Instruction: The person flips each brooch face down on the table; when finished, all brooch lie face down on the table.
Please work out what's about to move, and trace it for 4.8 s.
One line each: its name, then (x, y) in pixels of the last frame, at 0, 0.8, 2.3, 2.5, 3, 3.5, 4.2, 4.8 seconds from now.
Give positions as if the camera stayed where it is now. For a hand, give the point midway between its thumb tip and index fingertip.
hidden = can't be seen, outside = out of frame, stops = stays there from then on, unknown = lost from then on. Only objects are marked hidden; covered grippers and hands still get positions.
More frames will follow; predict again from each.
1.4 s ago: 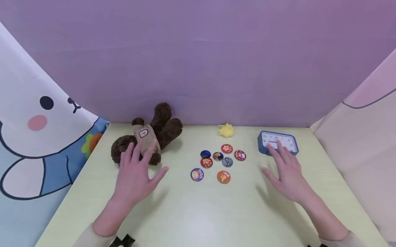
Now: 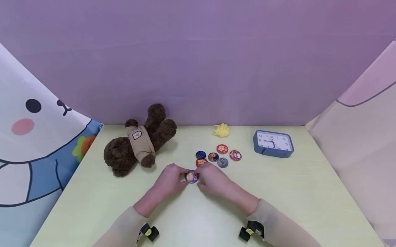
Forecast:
purple round brooch: (192, 177) (195, 167) (195, 174) (195, 177) stops
left hand: (188, 177) (190, 168) (193, 178) (192, 180) (191, 182) (203, 176) (217, 180) (219, 172)
right hand: (195, 180) (197, 168) (194, 177) (195, 179) (196, 179) (219, 170) (224, 179) (225, 174)

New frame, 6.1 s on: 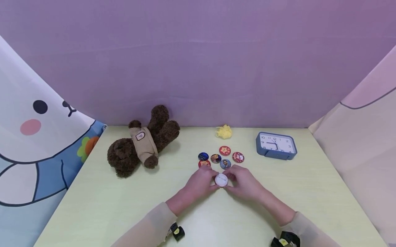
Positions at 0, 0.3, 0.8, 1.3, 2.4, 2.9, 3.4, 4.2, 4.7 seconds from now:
light blue round brooch: (225, 164) (225, 164) (225, 164) (225, 167) (229, 159) (229, 163) (228, 168) (228, 171) (228, 171)
left hand: (218, 183) (219, 183) (220, 170) (220, 169) (227, 160) (226, 164) (226, 169) (227, 168) (233, 163)
right hand: (222, 182) (222, 183) (228, 165) (228, 169) (232, 159) (230, 165) (229, 170) (233, 168) (241, 160)

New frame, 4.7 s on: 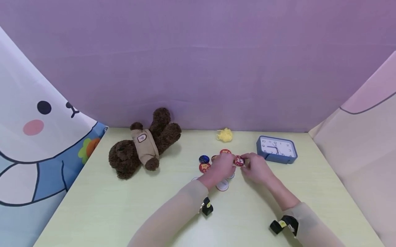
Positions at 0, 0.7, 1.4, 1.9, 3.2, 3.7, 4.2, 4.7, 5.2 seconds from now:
red and white round brooch: (239, 161) (237, 158) (239, 160) (239, 165) (239, 171) stops
red brooch with yellow star: (225, 152) (225, 152) (225, 152) (225, 152) (225, 152) (226, 154) (234, 151) (235, 151) (234, 157)
left hand: (233, 166) (233, 159) (237, 160) (238, 168) (220, 151) (224, 154) (233, 152) (232, 151) (232, 157)
right hand: (241, 162) (239, 161) (243, 158) (243, 164) (233, 156) (228, 156) (236, 151) (238, 150) (238, 156)

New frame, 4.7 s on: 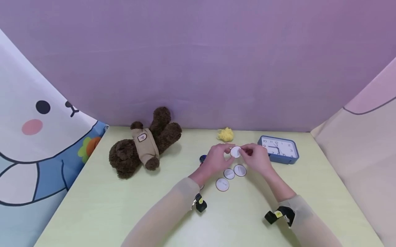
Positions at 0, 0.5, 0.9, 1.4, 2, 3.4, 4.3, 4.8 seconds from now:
red brooch with yellow star: (236, 152) (235, 157) stops
left hand: (233, 151) (233, 157) (231, 158) (219, 158) (214, 159) (221, 156) (220, 163) (209, 157)
right hand: (239, 150) (238, 156) (238, 158) (230, 158) (221, 161) (225, 156) (222, 164) (219, 162)

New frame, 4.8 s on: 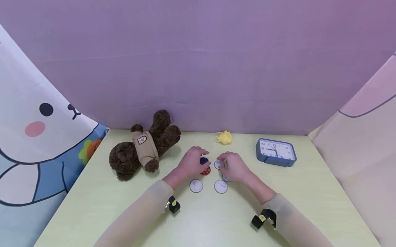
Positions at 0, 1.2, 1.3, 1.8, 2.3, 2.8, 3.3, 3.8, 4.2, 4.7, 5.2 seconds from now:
dark blue round brooch: (204, 161) (206, 155) (207, 154) (208, 152) (207, 154) (207, 157) (206, 157) (207, 157) (207, 157) (207, 157) hidden
red brooch with yellow star: (205, 170) (205, 170) (205, 170) (205, 170) (205, 170) (205, 170) (205, 170) (205, 170) (206, 169) (209, 161) (209, 159)
left hand: (208, 159) (202, 153) (203, 151) (204, 153) (205, 156) (204, 158) (203, 156) (199, 168) (202, 168) (204, 161) (205, 156)
right hand: (217, 164) (208, 157) (209, 155) (210, 151) (207, 156) (207, 158) (208, 158) (209, 170) (208, 170) (212, 162) (212, 157)

